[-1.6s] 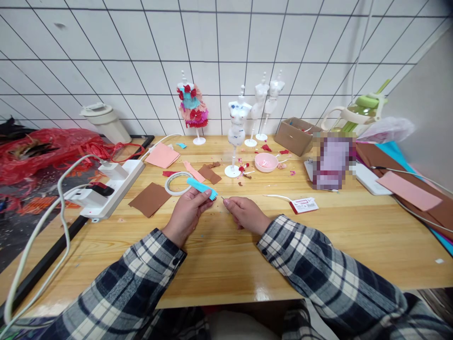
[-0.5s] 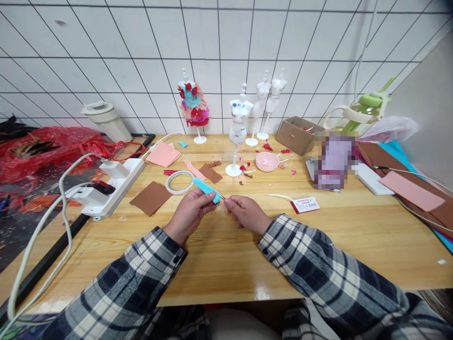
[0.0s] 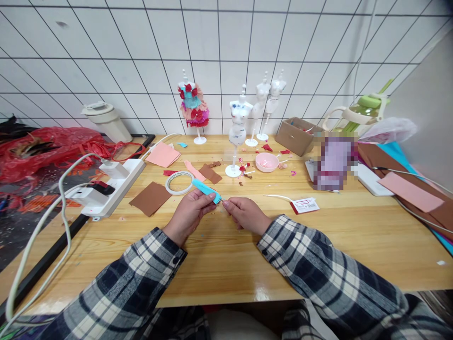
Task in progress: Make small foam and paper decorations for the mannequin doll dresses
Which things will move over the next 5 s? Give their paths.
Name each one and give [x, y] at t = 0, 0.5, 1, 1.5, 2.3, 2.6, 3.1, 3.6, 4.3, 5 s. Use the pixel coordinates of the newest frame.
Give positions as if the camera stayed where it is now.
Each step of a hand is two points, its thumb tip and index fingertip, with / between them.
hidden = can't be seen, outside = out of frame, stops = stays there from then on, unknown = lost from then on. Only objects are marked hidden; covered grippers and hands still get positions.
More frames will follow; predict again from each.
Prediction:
light blue paper sheet: [207, 190] [206, 190] [206, 190] [208, 191] [205, 190] [205, 190] [189, 187] [199, 198] [205, 198] [215, 193]
black thread snips: [224, 200] [224, 199] [223, 200] [224, 201] [226, 196] [236, 188] [240, 167] stops
left hand: [216, 195]/[215, 195] [217, 197]/[213, 194] [217, 197]/[214, 194] [219, 197]/[215, 195] [217, 195]/[214, 194] [215, 197]/[210, 191] [200, 190]/[196, 181] [210, 201]/[201, 179] [220, 216]/[209, 183] [199, 188]/[205, 183]
right hand: [222, 203]/[230, 215] [224, 200]/[229, 214] [222, 203]/[230, 216] [223, 202]/[230, 216] [228, 197]/[230, 207] [240, 194]/[236, 187] [219, 200]/[216, 189] [209, 200]/[206, 192] [218, 193]/[217, 195] [227, 194]/[222, 194]

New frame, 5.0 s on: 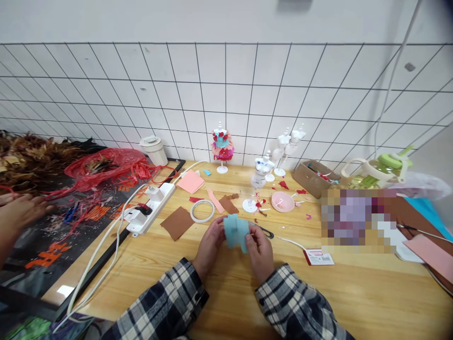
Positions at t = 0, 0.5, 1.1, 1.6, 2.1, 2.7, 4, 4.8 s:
light blue paper sheet: [236, 231] [237, 232] [231, 236] [223, 230] [214, 225] [223, 265] [222, 246] [225, 249]
black thread snips: [263, 230] [263, 230] [263, 230] [263, 230] [263, 230] [263, 230] [263, 230] [249, 241]
left hand: [224, 226]/[228, 218] [228, 227]/[228, 223] [224, 229]/[220, 220] [219, 227]/[213, 222] [208, 223]/[202, 218] [223, 258]/[230, 223] [228, 235]/[231, 231] [233, 238]/[235, 234]
right hand: [247, 235]/[242, 233] [258, 227]/[255, 228] [252, 228]/[250, 226] [254, 227]/[249, 234] [251, 228]/[247, 219] [239, 250]/[240, 250] [308, 219]/[306, 212] [256, 235]/[251, 241]

